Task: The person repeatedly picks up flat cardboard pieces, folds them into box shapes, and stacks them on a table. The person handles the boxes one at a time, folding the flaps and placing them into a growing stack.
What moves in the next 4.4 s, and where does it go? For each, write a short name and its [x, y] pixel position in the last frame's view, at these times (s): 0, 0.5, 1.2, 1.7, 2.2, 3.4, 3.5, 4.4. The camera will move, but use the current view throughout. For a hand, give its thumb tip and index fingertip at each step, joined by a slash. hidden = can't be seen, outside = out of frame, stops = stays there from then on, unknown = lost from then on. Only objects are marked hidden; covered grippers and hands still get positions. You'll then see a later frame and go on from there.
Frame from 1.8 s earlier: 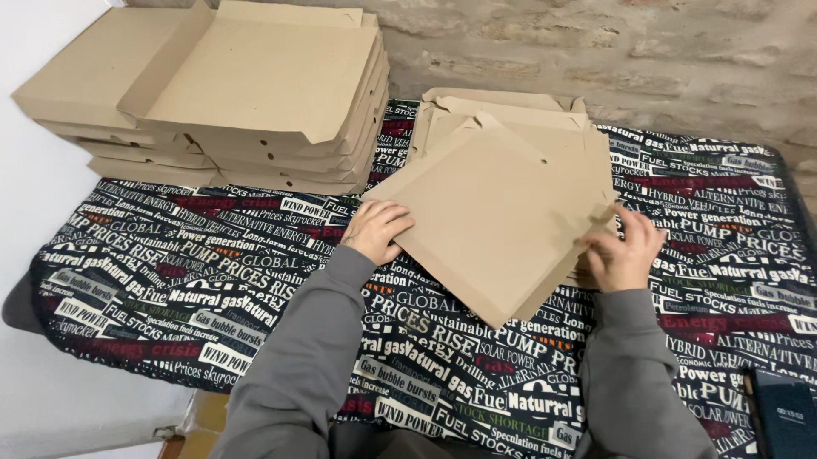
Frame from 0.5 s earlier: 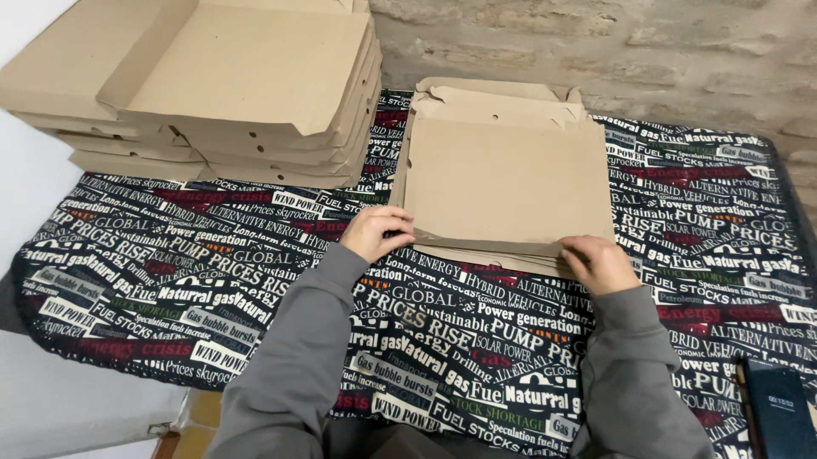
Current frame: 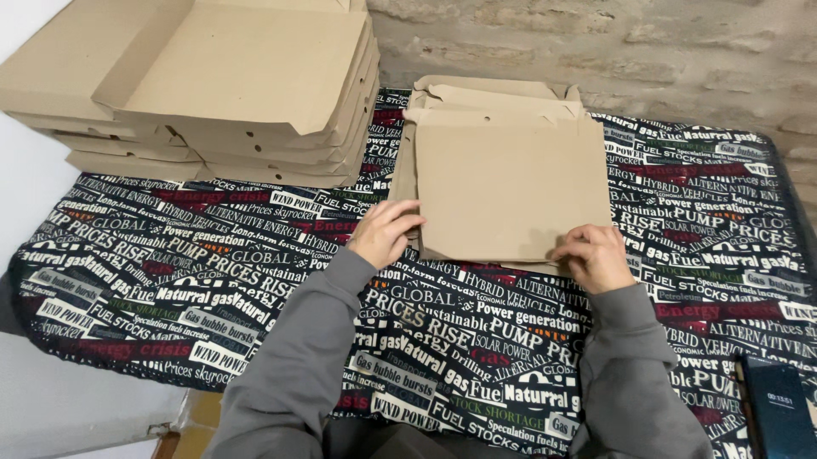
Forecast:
cardboard box base with holes: [512, 187] [483, 207] [465, 179] [471, 174] [476, 175] [478, 190] [476, 189] [501, 257]
cardboard box lid: [236, 61] [236, 61] [236, 61] [236, 61] [236, 61] [236, 60] [234, 60] [544, 103]
left hand: [403, 232]/[422, 220] [413, 236]/[400, 229] [381, 268]/[388, 229] [387, 236]/[376, 229] [399, 234]/[402, 228] [322, 133]/[312, 118] [316, 127]/[309, 118] [366, 179]/[370, 162]
right hand: [567, 258]/[555, 255] [580, 228]/[586, 206] [544, 242]/[541, 235] [543, 246]/[539, 239] [540, 248]/[534, 242] [560, 257]/[570, 222] [558, 250]/[571, 221] [624, 227]/[599, 187]

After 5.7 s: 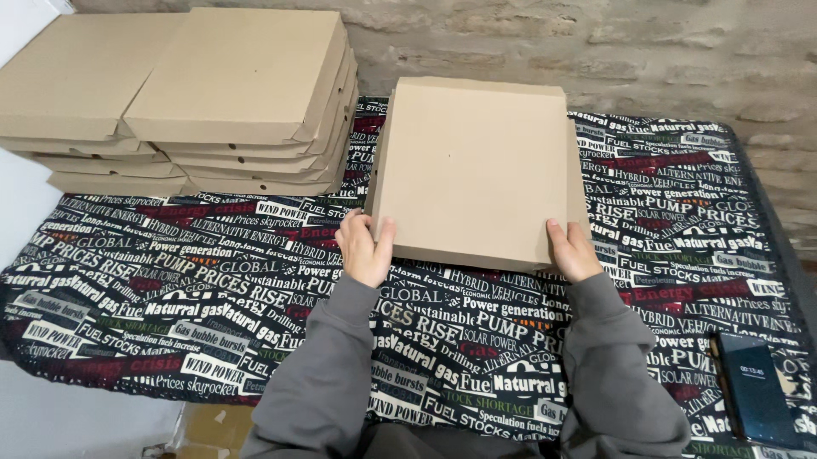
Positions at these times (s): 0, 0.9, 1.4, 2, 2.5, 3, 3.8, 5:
cardboard box lid: [474, 168] [470, 176] [466, 181] [458, 169] [476, 169] [473, 198] [473, 228] [449, 216]
left hand: [391, 225]/[371, 226] [385, 219]/[371, 224] [382, 219]/[364, 218] [349, 206]/[363, 200] [364, 209]/[371, 196] [372, 220]/[370, 192] [352, 211]/[359, 192] [343, 200]/[302, 165]
right hand: [549, 219]/[558, 228] [529, 225]/[544, 235] [541, 209]/[555, 220] [531, 225]/[536, 218] [545, 216]/[558, 212] [559, 216]/[581, 191] [598, 205]/[600, 208] [587, 216]/[586, 214]

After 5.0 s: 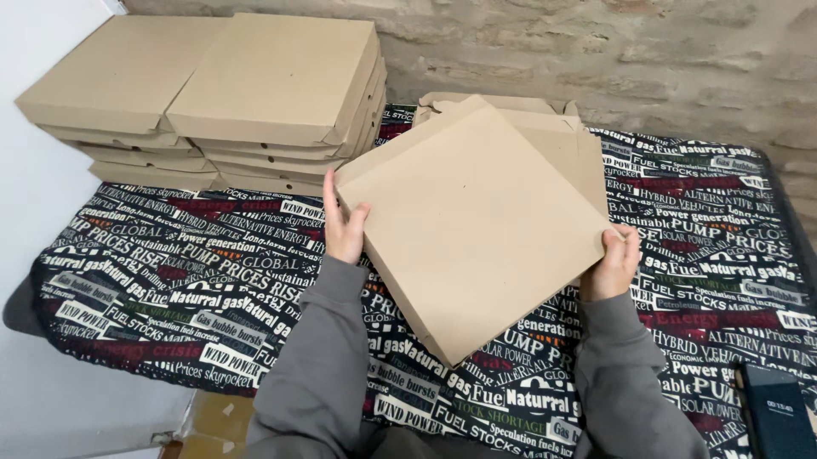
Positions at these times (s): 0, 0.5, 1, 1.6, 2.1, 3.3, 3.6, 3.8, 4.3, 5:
cardboard box lid: [470, 223] [437, 206] [267, 121] [155, 90] [106, 77] [94, 42] [101, 39] [105, 39] [139, 40] [139, 40]
cardboard box lid: [562, 159] [562, 159] [562, 159] [562, 159] [562, 159] [562, 159] [562, 159] [562, 159] [507, 174] [502, 177]
left hand: [366, 202]/[329, 166] [312, 164]/[301, 146] [154, 76]/[159, 84] [190, 181]/[123, 149] [209, 145]/[253, 128] [145, 131]/[133, 80] [153, 119]/[134, 74] [160, 108]/[128, 61] [422, 246]/[431, 213] [435, 232]/[434, 228]
right hand: [609, 232]/[608, 230] [578, 214]/[577, 206] [387, 156]/[404, 105] [286, 137]/[307, 104] [245, 166]/[259, 107] [474, 253]/[469, 234] [503, 262]/[503, 239] [515, 261]/[516, 241] [533, 245]/[534, 240] [527, 248]/[527, 245]

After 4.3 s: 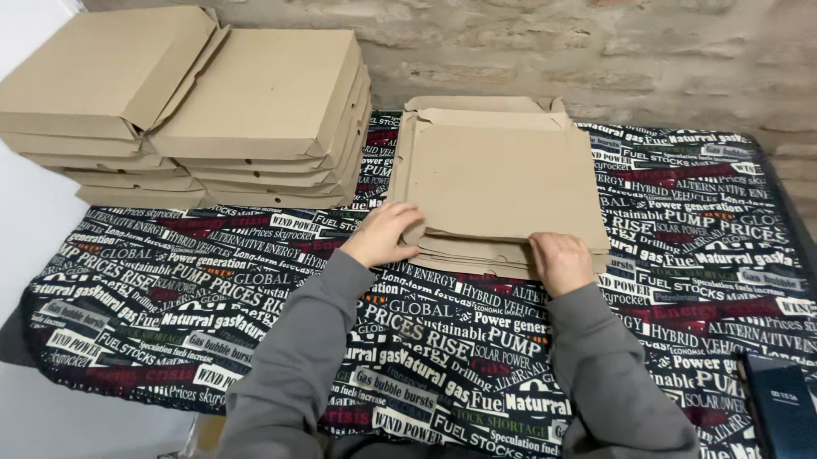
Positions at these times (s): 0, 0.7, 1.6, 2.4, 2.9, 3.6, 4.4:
cardboard box lid: [498, 176] [495, 180] [503, 182] [500, 163] [494, 158] [500, 197] [491, 192]
left hand: [419, 252]/[425, 217] [430, 236]/[429, 233] [435, 239]/[427, 230] [415, 233]/[409, 231] [421, 235]/[414, 233] [468, 277]/[466, 248] [423, 270]/[417, 238]
right hand: [530, 243]/[531, 238] [524, 248]/[524, 244] [522, 252]/[519, 242] [614, 219]/[611, 209] [583, 224]/[585, 215] [574, 222]/[583, 214] [530, 262]/[527, 249]

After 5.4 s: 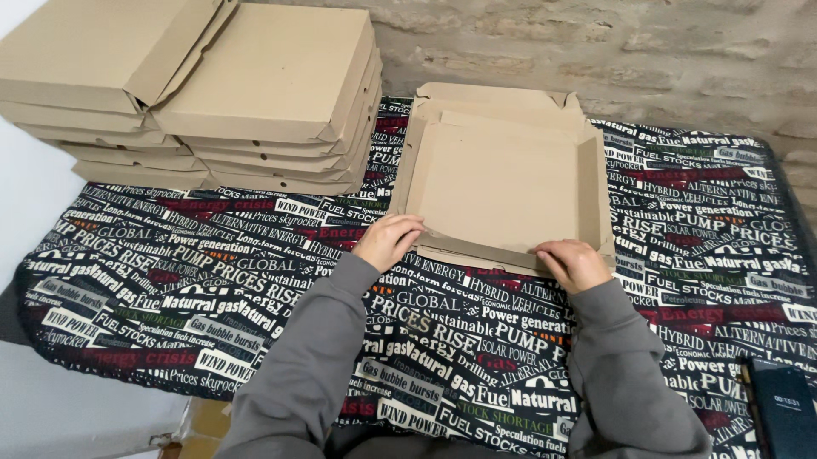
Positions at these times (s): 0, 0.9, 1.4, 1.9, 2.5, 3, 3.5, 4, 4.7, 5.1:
cardboard box lid: [500, 185] [507, 185] [509, 187] [528, 198] [530, 196] [515, 156] [299, 87] [262, 62] [265, 70] [265, 70]
cardboard box base with holes: hidden hidden hidden hidden hidden hidden [503, 166] [503, 166] [501, 168] [497, 187]
left hand: [418, 232]/[425, 231] [427, 237]/[427, 237] [433, 244]/[428, 243] [462, 267]/[458, 268] [458, 261]/[454, 254] [408, 226]/[407, 221] [204, 152]/[192, 143] [159, 109]/[138, 93] [437, 214]/[434, 213] [438, 286]/[434, 251]
right hand: [535, 254]/[532, 249] [523, 265]/[514, 257] [518, 264]/[510, 253] [484, 275]/[477, 252] [483, 274]/[484, 255] [644, 235]/[649, 217] [550, 239]/[553, 223] [522, 255]/[524, 231] [524, 250]/[529, 228] [521, 252]/[525, 248]

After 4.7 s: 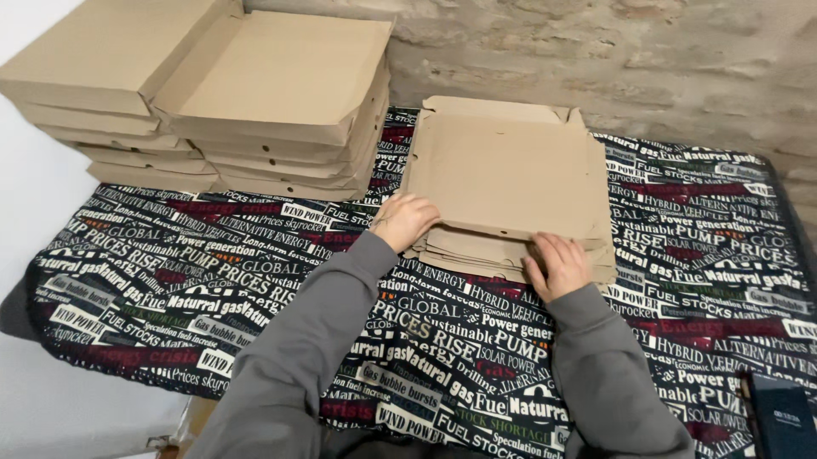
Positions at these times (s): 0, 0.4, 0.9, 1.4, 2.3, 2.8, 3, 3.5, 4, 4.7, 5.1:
cardboard box base with holes: [504, 176] [499, 195] [507, 197] [507, 197] [510, 196] [496, 183] [481, 188] [483, 197] [507, 198] stops
left hand: [440, 220]/[437, 219] [439, 290]/[436, 255] [433, 257]/[427, 251] [424, 250]/[421, 247] [438, 254]/[437, 246] [393, 220]/[391, 212] [390, 222]/[390, 207] [415, 235]/[418, 220] [482, 306]/[471, 270] [480, 287]/[473, 288] [476, 284]/[475, 276]
right hand: [526, 257]/[531, 236] [522, 259]/[526, 255] [514, 264]/[516, 260] [514, 262]/[515, 260] [516, 264]/[515, 257] [592, 250]/[597, 219] [561, 253]/[557, 237] [537, 276]/[537, 267] [498, 282]/[512, 275] [497, 276]/[503, 276] [495, 275]/[494, 262]

